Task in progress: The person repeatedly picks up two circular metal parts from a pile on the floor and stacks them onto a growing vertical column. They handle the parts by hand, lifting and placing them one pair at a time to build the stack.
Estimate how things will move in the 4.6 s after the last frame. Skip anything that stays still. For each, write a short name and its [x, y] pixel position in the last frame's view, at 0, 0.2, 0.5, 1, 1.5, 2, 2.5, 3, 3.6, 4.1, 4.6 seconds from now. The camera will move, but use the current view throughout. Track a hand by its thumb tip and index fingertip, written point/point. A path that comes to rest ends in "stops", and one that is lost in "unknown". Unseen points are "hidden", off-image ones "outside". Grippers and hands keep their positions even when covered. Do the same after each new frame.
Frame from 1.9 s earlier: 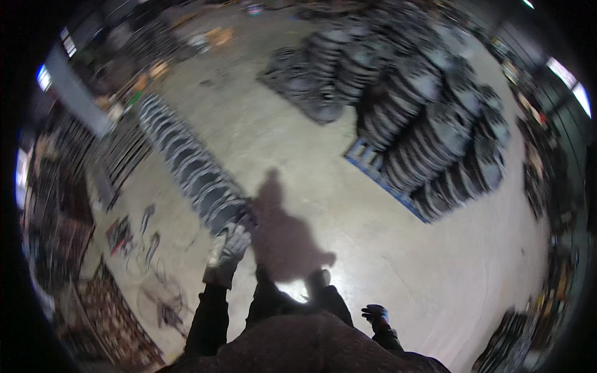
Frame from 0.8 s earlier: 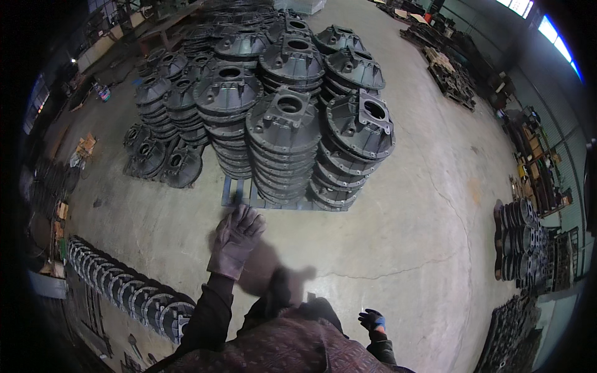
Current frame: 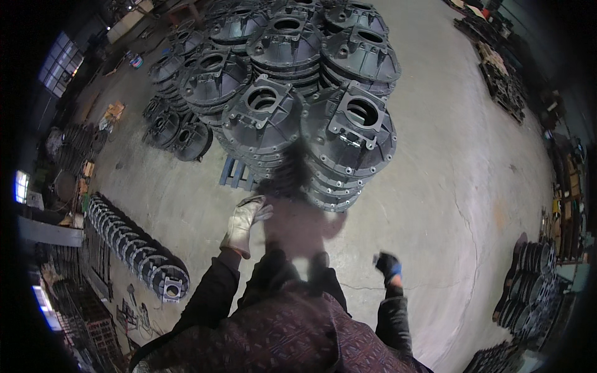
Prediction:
dark gray round metal housing: [350, 130] [350, 130] [350, 130] [349, 130] [351, 135] [353, 133] [360, 134] [351, 130] [352, 143] [390, 244] [379, 309]
left hand: [257, 199]/[262, 198] [255, 186]/[257, 183] [257, 143]/[254, 136] [277, 112]/[271, 105] [274, 113]/[270, 107] [275, 111]/[269, 111] [275, 114]/[269, 115] [274, 118]/[270, 117] [271, 124]/[268, 118] [279, 121]/[270, 123] [321, 129]/[338, 113]
right hand: [384, 252]/[378, 251] [380, 186]/[376, 185] [355, 120]/[361, 119] [348, 118]/[344, 113] [350, 126]/[349, 124] [353, 117]/[359, 129] [367, 112]/[373, 122] [358, 106]/[365, 118] [369, 129]/[373, 135] [411, 238]/[408, 244] [397, 303]/[394, 302]

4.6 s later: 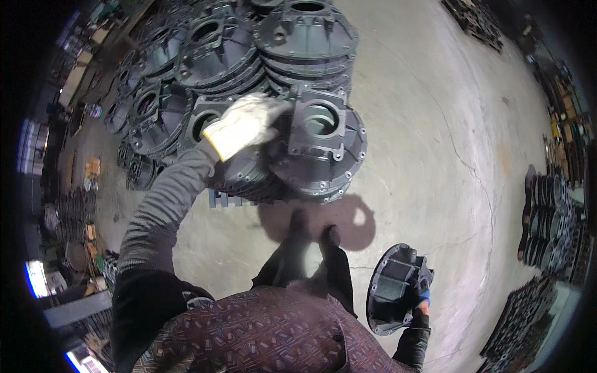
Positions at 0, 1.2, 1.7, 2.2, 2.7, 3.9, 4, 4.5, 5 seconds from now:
dark gray round metal housing: [397, 288] [332, 322] [322, 328] [310, 321] [306, 321] [180, 255] [182, 256] [200, 282] [218, 300]
dark gray round metal housing: [316, 140] [326, 147] [332, 147] [325, 188] [377, 175] [244, 344] [232, 339] [220, 310] [220, 309]
left hand: [268, 131]/[282, 105] [301, 125]/[309, 115] [315, 134]/[317, 122] [344, 185]/[338, 183] [402, 184]/[394, 182] [239, 348]/[243, 356] [227, 345]/[230, 350] [216, 317]/[217, 318] [219, 312]/[214, 312]
right hand: [415, 281]/[411, 278] [348, 329]/[343, 329] [339, 339]/[330, 339] [323, 331]/[326, 327] [307, 327]/[299, 323] [168, 253]/[171, 249] [171, 251]/[173, 246] [193, 276]/[195, 273] [211, 293]/[218, 296]

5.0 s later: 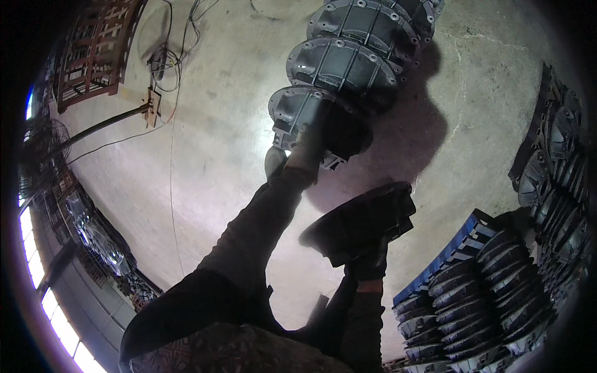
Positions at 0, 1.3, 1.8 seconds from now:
dark gray round metal housing: [360, 225] [306, 174] hidden
left hand: [322, 152]/[323, 133] [161, 199]/[171, 196] [171, 214]/[175, 213]
right hand: [380, 234]/[365, 223] [322, 186]/[314, 174] unknown

